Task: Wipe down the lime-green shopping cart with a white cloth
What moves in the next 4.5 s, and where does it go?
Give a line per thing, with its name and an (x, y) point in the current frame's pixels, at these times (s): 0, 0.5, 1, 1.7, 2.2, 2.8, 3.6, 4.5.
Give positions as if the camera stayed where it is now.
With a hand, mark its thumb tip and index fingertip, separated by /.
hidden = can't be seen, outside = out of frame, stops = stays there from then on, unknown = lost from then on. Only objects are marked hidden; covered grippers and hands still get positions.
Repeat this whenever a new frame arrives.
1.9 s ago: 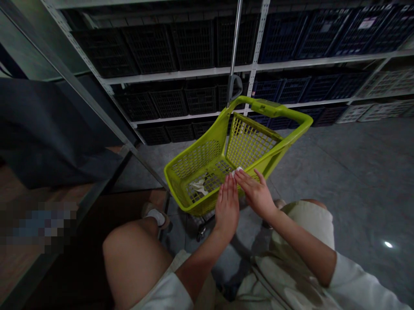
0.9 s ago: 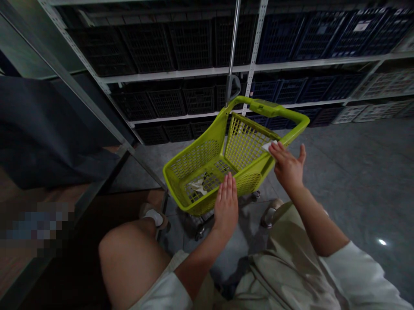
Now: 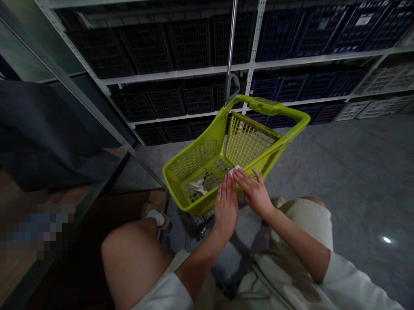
folded white cloth: (235, 171) (255, 155) (268, 145) (276, 140) (279, 138) (280, 134) (301, 119) (285, 131)
left hand: (231, 197)/(233, 178) (232, 197)/(233, 178) (232, 196)/(234, 177) (233, 196)/(234, 176) (261, 160)/(283, 144) (259, 163)/(283, 149) (260, 166)/(283, 151) (258, 166)/(279, 153)
right hand: (244, 187)/(230, 174) (263, 173)/(251, 158) (273, 160)/(262, 148) (289, 151)/(275, 142) (288, 153)/(275, 143) (293, 145)/(280, 135) (309, 132)/(295, 122) (305, 139)/(287, 131)

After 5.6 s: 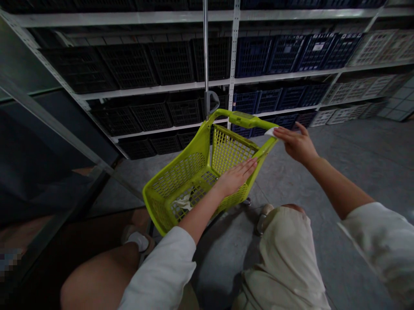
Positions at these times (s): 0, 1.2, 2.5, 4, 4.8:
folded white cloth: (272, 132) (262, 141) (269, 133) (273, 132) (256, 150)
left hand: (240, 177)/(258, 164) (239, 177)/(257, 164) (253, 186)/(257, 163) stops
right hand: (283, 142)/(269, 134) (273, 152)/(259, 144) (280, 144)/(266, 136) (287, 142)/(272, 134) (271, 158)/(254, 153)

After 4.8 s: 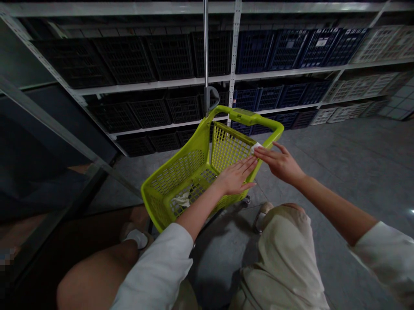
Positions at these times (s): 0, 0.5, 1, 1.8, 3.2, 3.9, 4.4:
folded white cloth: (256, 148) (257, 146) (257, 147) (272, 131) (269, 130) (276, 142) (238, 178)
left hand: (256, 185)/(258, 161) (251, 184)/(257, 167) (248, 184)/(255, 171) (248, 184)/(254, 172) (249, 185)/(254, 173) (231, 178)/(236, 162) (186, 176)/(188, 165)
right hand: (272, 157)/(254, 151) (272, 155)/(255, 149) (273, 156)/(256, 150) (279, 145)/(266, 136) (283, 138)/(269, 134) (282, 146)/(270, 143) (259, 187)/(240, 180)

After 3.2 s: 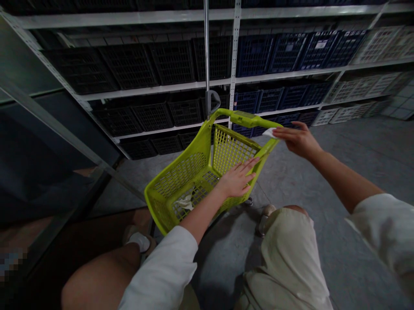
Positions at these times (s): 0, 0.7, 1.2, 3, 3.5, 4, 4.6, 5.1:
lime-green shopping cart: (210, 168) (212, 168) (216, 167) hidden (232, 171) (229, 179) (214, 181) (204, 171)
folded white cloth: (270, 133) (277, 144) (239, 180) hidden (242, 203) (243, 207) (248, 175) (203, 181)
crumpled white wipe: (185, 203) (185, 203) (185, 203) hidden hidden hidden outside outside
left hand: (250, 187)/(255, 175) (232, 180)/(237, 165) (187, 179)/(190, 168) unknown
right hand: (284, 140)/(269, 137) (282, 148)/(271, 146) (260, 189)/(241, 183) unknown

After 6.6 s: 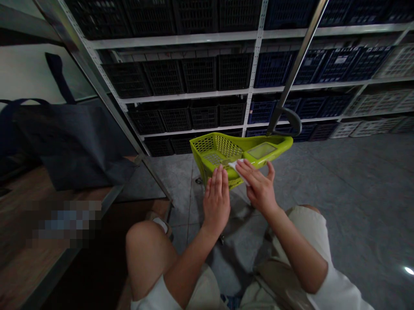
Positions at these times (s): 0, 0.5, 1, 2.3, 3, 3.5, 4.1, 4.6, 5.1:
folded white cloth: (237, 165) (246, 163) (250, 160) (232, 168) (232, 170) (233, 173) (243, 167) (242, 166) (246, 163)
right hand: (250, 182)/(235, 165) (254, 180)/(241, 164) (258, 176)/(245, 162) (246, 189)/(231, 172) (248, 187)/(235, 168) (245, 190)/(234, 170) (255, 184)/(243, 165) (254, 184)/(242, 165) (259, 181)/(244, 164)

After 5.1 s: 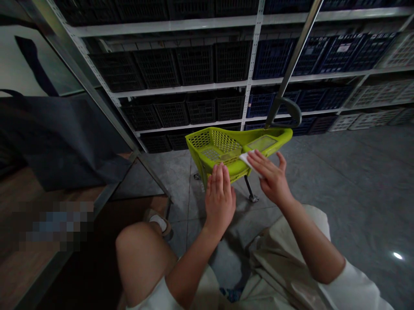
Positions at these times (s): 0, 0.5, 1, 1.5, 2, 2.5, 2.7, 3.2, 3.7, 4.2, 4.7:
folded white cloth: (246, 158) (249, 155) (250, 155) (244, 159) (234, 166) (230, 167) (248, 155) (237, 161) (231, 166) (231, 165) (242, 159)
right hand: (259, 177)/(243, 160) (259, 173)/(246, 156) (258, 174)/(245, 156) (253, 179)/(240, 159) (248, 183)/(234, 164) (246, 185)/(230, 166) (255, 176)/(243, 157) (249, 179)/(235, 159) (246, 185)/(230, 166) (249, 182)/(234, 164) (252, 178)/(239, 160)

